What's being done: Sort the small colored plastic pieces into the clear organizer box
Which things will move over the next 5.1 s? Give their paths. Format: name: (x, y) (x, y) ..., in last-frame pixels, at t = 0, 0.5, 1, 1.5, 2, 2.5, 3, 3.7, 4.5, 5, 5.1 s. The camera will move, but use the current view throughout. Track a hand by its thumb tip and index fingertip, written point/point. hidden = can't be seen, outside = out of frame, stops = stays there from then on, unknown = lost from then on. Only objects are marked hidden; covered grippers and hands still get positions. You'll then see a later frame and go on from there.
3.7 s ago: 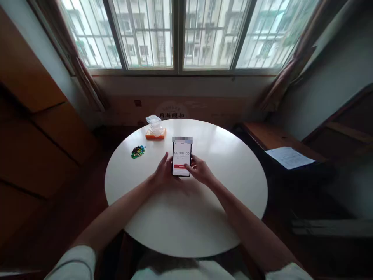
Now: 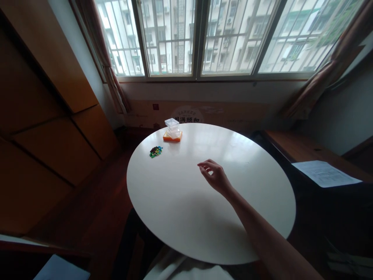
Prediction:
right hand: (201, 167)/(197, 167) (203, 165)/(199, 165) (215, 155)/(211, 155) (224, 155)/(225, 161) (213, 159)/(217, 151) unknown

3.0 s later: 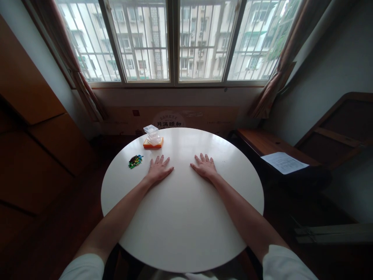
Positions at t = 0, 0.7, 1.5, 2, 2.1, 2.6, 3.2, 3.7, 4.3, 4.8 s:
flat clear hinged box: (151, 130) (151, 130) (151, 130) (151, 129) (151, 129) (153, 130) (154, 131) (155, 132) (179, 137) (179, 136)
deep clear plastic container: (154, 138) (154, 138) (155, 138) (154, 138) (153, 138) (155, 139) (156, 139) (157, 140) (181, 145) (180, 143)

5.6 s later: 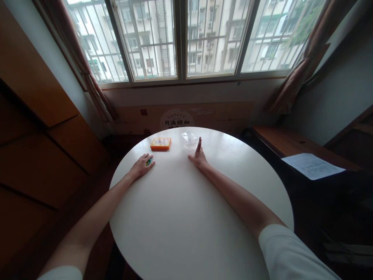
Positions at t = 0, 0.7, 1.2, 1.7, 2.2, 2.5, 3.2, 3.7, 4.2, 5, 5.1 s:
orange plastic case: (161, 144) (161, 144) (161, 144) (161, 144) (161, 144) (161, 144) (161, 144) (162, 145) (164, 149) (172, 152) (174, 153)
pile of small colored plastic pieces: (148, 162) (176, 168) (201, 181) (200, 182) (201, 183) (200, 184) (196, 182) stops
left hand: (154, 163)/(153, 156) (181, 170)/(183, 163) (206, 187)/(210, 178) (206, 188)/(210, 179) (205, 189)/(209, 180) (206, 189)/(209, 178) (175, 154)/(172, 144) (173, 154)/(168, 146) (175, 155)/(173, 150) (178, 155)/(176, 151) (179, 155)/(178, 152)
right hand: (189, 156)/(202, 138) (190, 154)/(204, 137) (203, 148)/(213, 140) (199, 150)/(206, 140) (198, 150)/(206, 139) (200, 150)/(207, 140) (191, 152)/(200, 140) (192, 153)/(199, 140) (193, 154)/(199, 141) (195, 152)/(202, 141) (195, 152)/(203, 141)

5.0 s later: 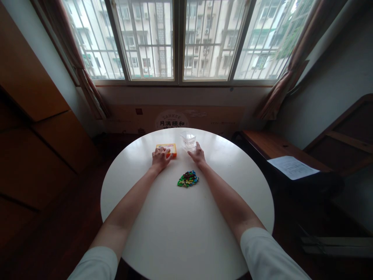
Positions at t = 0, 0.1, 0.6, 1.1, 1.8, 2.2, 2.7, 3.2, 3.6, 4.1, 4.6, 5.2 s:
orange plastic case: (166, 151) (168, 152) (173, 154) (173, 154) (172, 154) (172, 154) (172, 154) (172, 154) (172, 154) (172, 154) (160, 156) (159, 156)
flat clear hinged box: (188, 137) (188, 137) (185, 137) (171, 138) (171, 138) (163, 141) (153, 146) (166, 137) (186, 142) (192, 151) stops
deep clear plastic container: (189, 144) (190, 144) (191, 145) (190, 144) (190, 143) (192, 143) (193, 144) (207, 146) stops
left hand: (172, 154)/(170, 150) (173, 155)/(172, 152) (174, 155)/(175, 154) (174, 154)/(173, 154) (168, 145)/(166, 140) (167, 141)/(165, 140) (158, 149)/(152, 145) (163, 131)/(167, 131) (178, 135)/(189, 138) (172, 161)/(172, 152) (156, 162)/(155, 151) (155, 162)/(151, 147)
right hand: (188, 152)/(196, 142) (189, 151)/(196, 142) (188, 149)/(196, 139) (188, 150)/(194, 138) (188, 151)/(194, 139) (189, 151)/(198, 139) (192, 151)/(196, 139) (207, 153)/(213, 140) (186, 149)/(187, 134) (191, 158)/(193, 146) (176, 161)/(175, 150) (168, 161)/(166, 159)

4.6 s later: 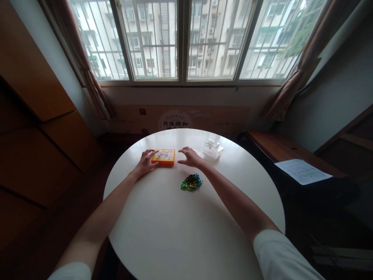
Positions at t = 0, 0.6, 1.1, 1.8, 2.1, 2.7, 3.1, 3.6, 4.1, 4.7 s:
flat clear hinged box: (197, 154) (197, 154) (197, 154) (197, 154) (195, 156) (184, 160) (181, 160) (179, 159) (178, 159) (182, 157)
left hand: (159, 163)/(158, 152) (158, 163)/(154, 148) (159, 164)/(150, 147) (155, 160)/(155, 160) (153, 160)/(152, 161) (171, 163)/(173, 155) (181, 164)/(180, 154) (180, 165)/(179, 156) (180, 165)/(178, 153) (180, 165)/(178, 149)
right hand: (179, 162)/(179, 152) (171, 163)/(169, 161) (168, 148)/(168, 146) (184, 148)/(184, 145) (193, 155)/(194, 150) (188, 163)/(184, 156) (184, 164)/(182, 158) (182, 163)/(184, 162) (181, 161)/(184, 162) (186, 146)/(184, 144)

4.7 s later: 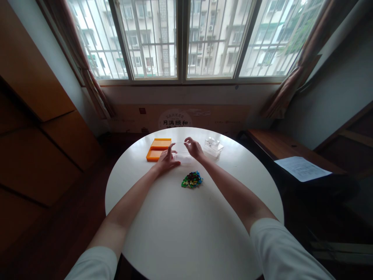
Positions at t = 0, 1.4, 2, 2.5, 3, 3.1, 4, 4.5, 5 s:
left hand: (180, 163)/(177, 148) (178, 160)/(178, 157) (180, 162)/(183, 160) stops
right hand: (185, 144)/(184, 142) (187, 148)/(185, 146) (188, 151)/(189, 149) (189, 152)/(189, 150) (187, 154)/(187, 149) (187, 154)/(186, 150) (182, 156)/(184, 149) stops

